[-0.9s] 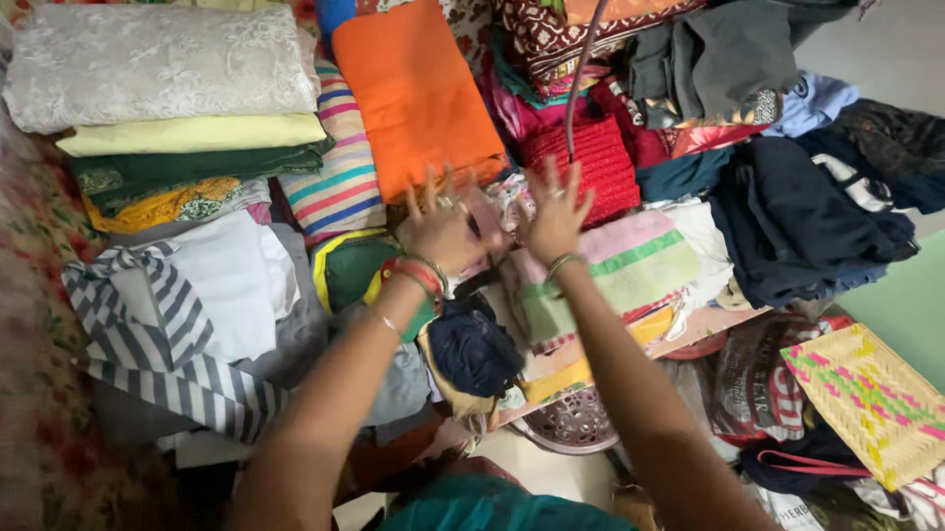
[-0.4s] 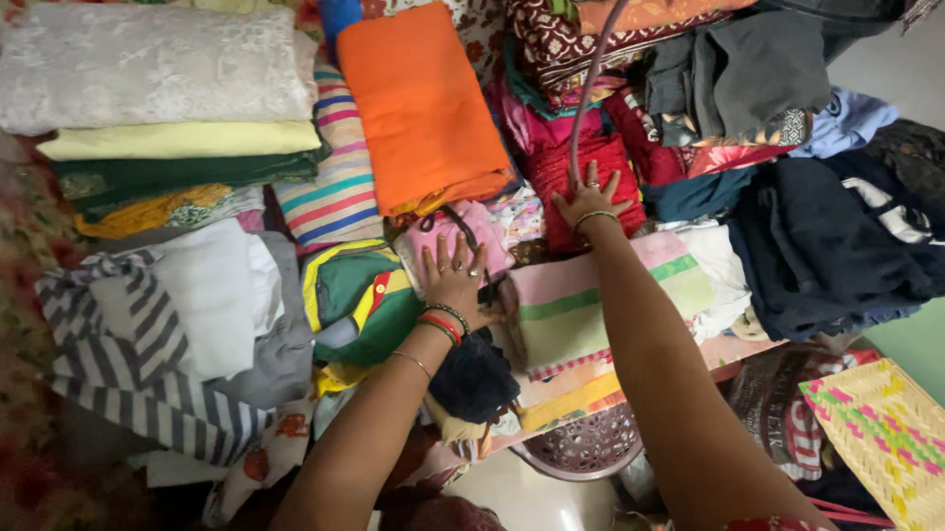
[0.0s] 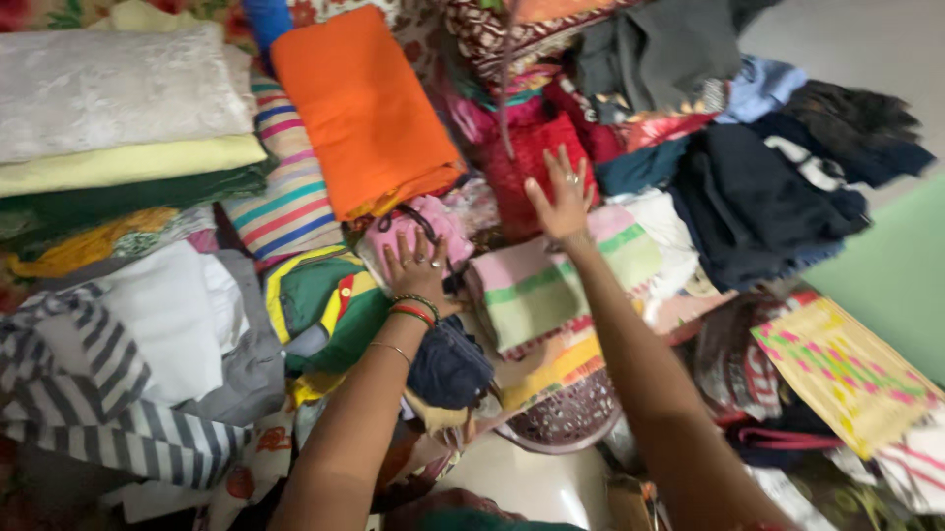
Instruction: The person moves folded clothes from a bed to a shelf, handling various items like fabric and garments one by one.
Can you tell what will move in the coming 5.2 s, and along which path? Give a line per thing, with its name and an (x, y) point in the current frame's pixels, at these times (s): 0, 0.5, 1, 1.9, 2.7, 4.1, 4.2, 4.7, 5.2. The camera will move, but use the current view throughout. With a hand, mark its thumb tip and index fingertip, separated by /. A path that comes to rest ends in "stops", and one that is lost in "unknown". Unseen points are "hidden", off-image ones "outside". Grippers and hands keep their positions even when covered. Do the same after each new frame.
left hand: (466, 310)/(443, 233) (485, 306)/(461, 247) outside/(619, 521) outside outside unknown
right hand: (523, 193)/(545, 160) (563, 489)/(574, 457) outside outside outside outside outside unknown

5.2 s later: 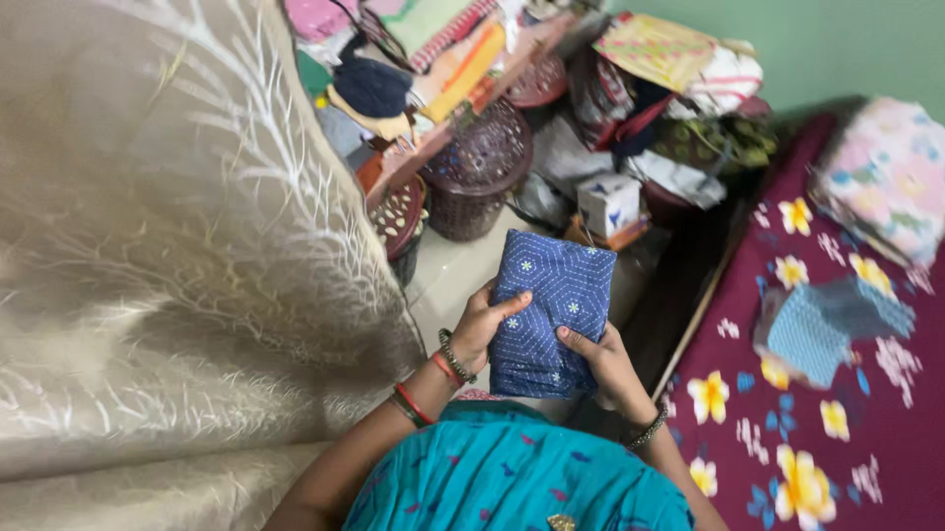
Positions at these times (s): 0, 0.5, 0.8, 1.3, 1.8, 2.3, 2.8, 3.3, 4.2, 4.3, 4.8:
folded blue patterned cloth: (549, 313) (487, 152) (424, 75) outside outside outside outside hidden hidden hidden hidden
left hand: (526, 297)/(529, 286) (469, 158)/(454, 130) (398, 85)/(386, 63) (328, 54)/(330, 48) outside outside outside (444, 8)/outside (555, 279)/(572, 214) (548, 304)/(566, 240) (420, 493)/(416, 434)
right hand: (561, 331)/(559, 314) (503, 171)/(496, 161) (442, 96)/(435, 86) (386, 2)/outside outside outside outside (450, 18)/outside (576, 273)/(626, 227) (578, 298)/(634, 251) (453, 502)/(506, 464)

